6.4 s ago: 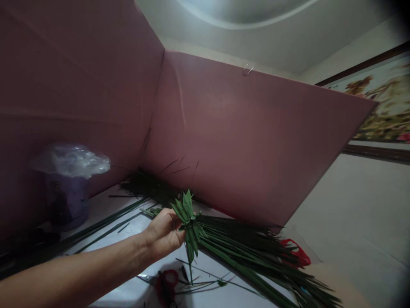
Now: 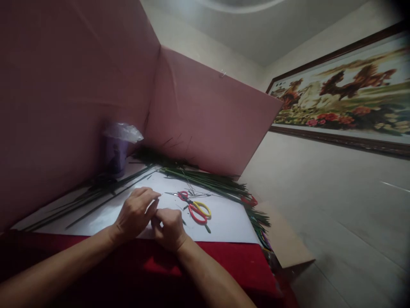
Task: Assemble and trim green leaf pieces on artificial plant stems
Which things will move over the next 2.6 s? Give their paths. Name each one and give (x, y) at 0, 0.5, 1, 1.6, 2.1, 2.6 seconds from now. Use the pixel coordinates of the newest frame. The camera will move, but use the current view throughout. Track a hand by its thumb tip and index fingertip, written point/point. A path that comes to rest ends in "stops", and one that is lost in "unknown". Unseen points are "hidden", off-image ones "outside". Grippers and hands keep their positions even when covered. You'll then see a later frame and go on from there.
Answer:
left hand: (156, 199)/(163, 197) (157, 198)/(159, 201) (158, 199)/(158, 204) (156, 197)/(157, 202) (155, 195)/(155, 199) (154, 194)/(154, 198)
right hand: (154, 220)/(153, 225) (160, 208)/(156, 206) (160, 208)/(156, 208) (159, 208)/(156, 208) (162, 204)/(159, 205) (163, 202)/(161, 205)

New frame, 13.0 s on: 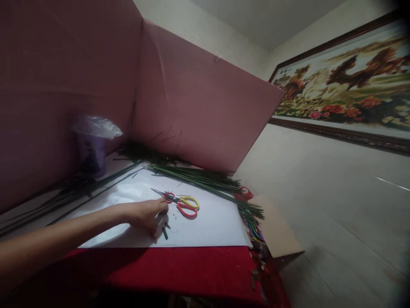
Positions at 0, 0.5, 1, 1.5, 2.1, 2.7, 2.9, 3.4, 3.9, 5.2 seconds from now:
bunch of long green leaves: (197, 179) (197, 179) (197, 179) (197, 179) (197, 179) (197, 179) (197, 179) (197, 179) (191, 174) (185, 173)
small green leaf scraps: (165, 230) (254, 273) hidden hidden hidden hidden hidden hidden hidden hidden
left hand: (156, 231)/(166, 218) (248, 283)/(254, 281) (216, 238)/(221, 243) (172, 209)/(176, 212) (158, 214)/(163, 218) (155, 234)/(161, 230) (158, 233)/(162, 230) (160, 232)/(160, 231) (164, 216)/(166, 224) (160, 170)/(161, 172)

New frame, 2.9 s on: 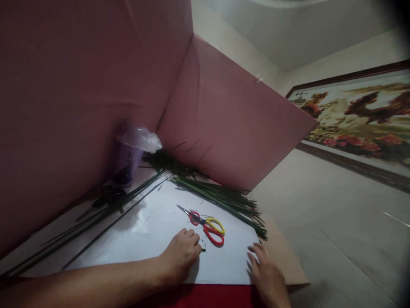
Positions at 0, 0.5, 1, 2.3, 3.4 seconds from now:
left hand: (191, 261)/(195, 258) (192, 259)/(193, 259) (200, 243)/(201, 252) (189, 184)/(187, 186) (192, 184)/(190, 186)
right hand: (255, 255)/(250, 251) (219, 202)/(215, 200) (218, 197)/(215, 198) (223, 195)/(220, 203) (216, 196)/(213, 202)

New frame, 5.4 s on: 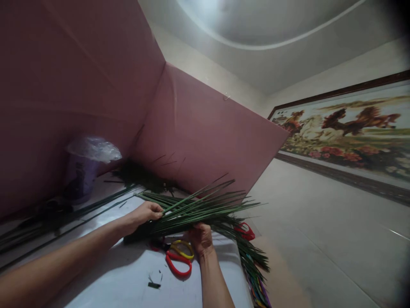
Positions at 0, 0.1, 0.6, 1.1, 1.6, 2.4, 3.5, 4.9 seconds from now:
bunch of long green leaves: (183, 216) (182, 215) (180, 213) (177, 215) (176, 213) (172, 216) (177, 224) (171, 218)
single long green leaf strip: hidden hidden (180, 229) (183, 230) (184, 227) (181, 226) (196, 225) (210, 221)
left hand: (164, 216)/(163, 219) (164, 214)/(165, 217) (163, 211)/(163, 211) (166, 228)/(166, 226) (161, 225)/(165, 220) (161, 235)/(168, 227) (170, 243)/(177, 237) (171, 232)/(171, 224)

